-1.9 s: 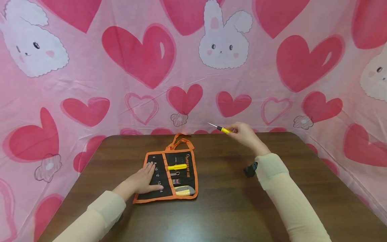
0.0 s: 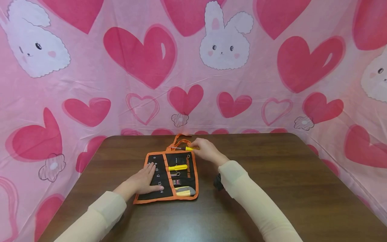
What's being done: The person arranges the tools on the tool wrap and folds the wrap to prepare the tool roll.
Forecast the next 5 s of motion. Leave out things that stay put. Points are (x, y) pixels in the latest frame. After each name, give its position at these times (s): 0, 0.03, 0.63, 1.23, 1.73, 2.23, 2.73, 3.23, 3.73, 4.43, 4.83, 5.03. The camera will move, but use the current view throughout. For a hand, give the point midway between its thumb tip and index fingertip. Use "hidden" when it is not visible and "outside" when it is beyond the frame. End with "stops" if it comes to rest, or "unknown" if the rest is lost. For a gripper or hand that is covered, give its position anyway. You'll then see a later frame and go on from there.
small yellow and black screwdriver: (186, 149) (186, 149) (183, 156) (181, 160) (176, 161) (176, 162) (174, 162) stops
right hand: (190, 150) (189, 151) (186, 158) (184, 161) (179, 162) (177, 162) (177, 163) (178, 164) (175, 163) (181, 162) stops

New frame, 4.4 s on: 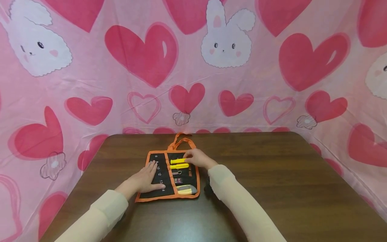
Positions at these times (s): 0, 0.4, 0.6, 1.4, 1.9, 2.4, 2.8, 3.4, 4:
right hand: (183, 161) (181, 161) (181, 161) (189, 161) (190, 179) (193, 189) (194, 189) (196, 186) (197, 177)

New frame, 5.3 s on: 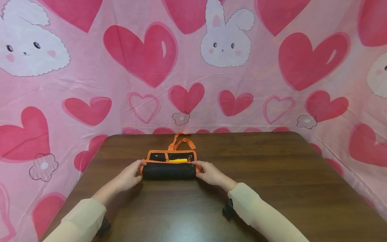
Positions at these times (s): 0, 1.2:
left hand: (142, 172) (147, 155)
right hand: (193, 170) (195, 156)

